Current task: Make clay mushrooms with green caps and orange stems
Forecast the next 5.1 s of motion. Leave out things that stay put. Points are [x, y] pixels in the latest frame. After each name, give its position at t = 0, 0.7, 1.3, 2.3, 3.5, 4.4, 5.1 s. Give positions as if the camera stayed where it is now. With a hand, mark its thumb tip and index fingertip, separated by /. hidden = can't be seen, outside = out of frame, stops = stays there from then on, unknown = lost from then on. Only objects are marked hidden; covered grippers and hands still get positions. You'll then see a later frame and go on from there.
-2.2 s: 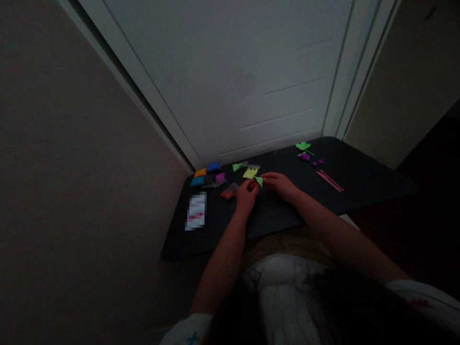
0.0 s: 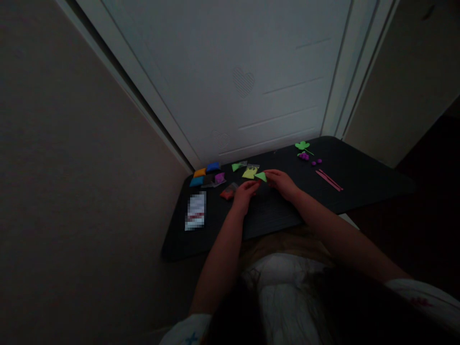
clay mushroom with green cap and orange stem: [261, 177] [254, 176] [254, 177] [255, 179] [263, 179] [260, 187] [260, 187]
left hand: [258, 185]/[257, 182] [257, 185]/[255, 180] [245, 178]/[246, 175] [251, 179]/[250, 178] stops
right hand: [266, 174]/[263, 173] [260, 183]/[257, 181] [259, 182]/[258, 181] [260, 183]/[257, 181] [264, 178]/[264, 176] [262, 186]/[258, 179] [262, 186]/[258, 180]

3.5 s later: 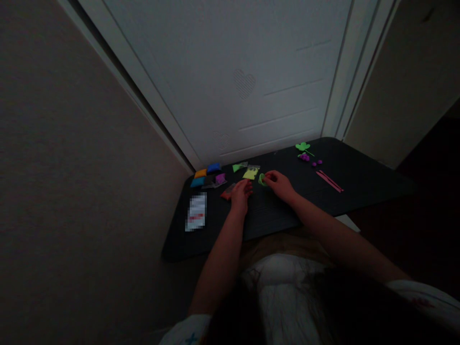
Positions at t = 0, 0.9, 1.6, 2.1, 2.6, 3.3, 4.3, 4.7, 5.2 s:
left hand: [247, 181]/[248, 180] [248, 181]/[249, 180] [248, 181]/[249, 180] [248, 181]/[249, 180] [249, 181]/[249, 180] [256, 183]/[255, 179] [253, 182]/[254, 180] stops

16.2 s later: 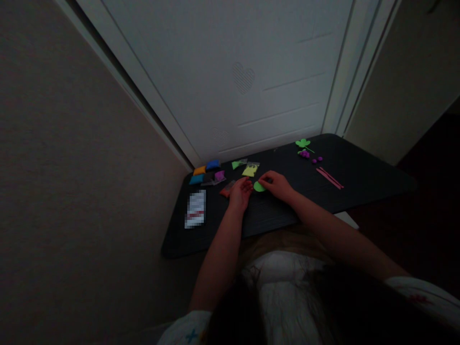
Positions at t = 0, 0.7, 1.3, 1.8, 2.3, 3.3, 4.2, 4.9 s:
left hand: [246, 179]/[248, 178] [243, 178]/[246, 177] [239, 177]/[242, 177] [240, 177]/[243, 176] [240, 177]/[243, 177] [241, 177]/[244, 177] [241, 178]/[245, 178] [236, 192]/[232, 183]
right hand: [260, 181]/[260, 182] [262, 176]/[260, 176] [276, 165]/[270, 168] [259, 184]/[258, 180] [260, 182]/[260, 184] [272, 169]/[268, 171] [264, 175]/[262, 178] [268, 172]/[264, 174]

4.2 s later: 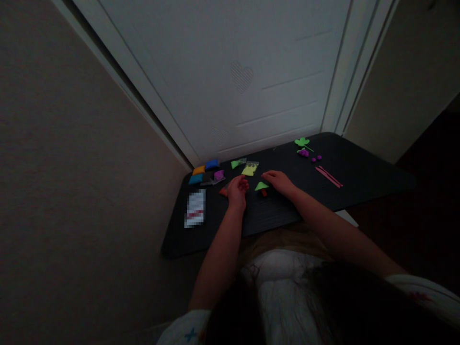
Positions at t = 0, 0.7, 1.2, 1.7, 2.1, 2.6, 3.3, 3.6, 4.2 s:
clear packet of orange-red clay: [224, 192] [231, 185] [234, 183] [252, 181] [254, 179] [251, 178] [246, 178] stops
left hand: [240, 177]/[244, 177] [236, 191]/[231, 182] [233, 190]/[234, 189] [254, 187]/[254, 187] [255, 182]/[255, 185] [253, 179]/[254, 182] [250, 178]/[251, 180] [248, 176]/[250, 178] [244, 174]/[246, 175]
right hand: [263, 175]/[261, 177] [267, 171]/[264, 173] [267, 171]/[264, 174] [259, 179]/[255, 177] [259, 176]/[257, 175] [257, 174]/[257, 176] [253, 172]/[250, 170] [253, 172]/[251, 175] [252, 172]/[258, 182]

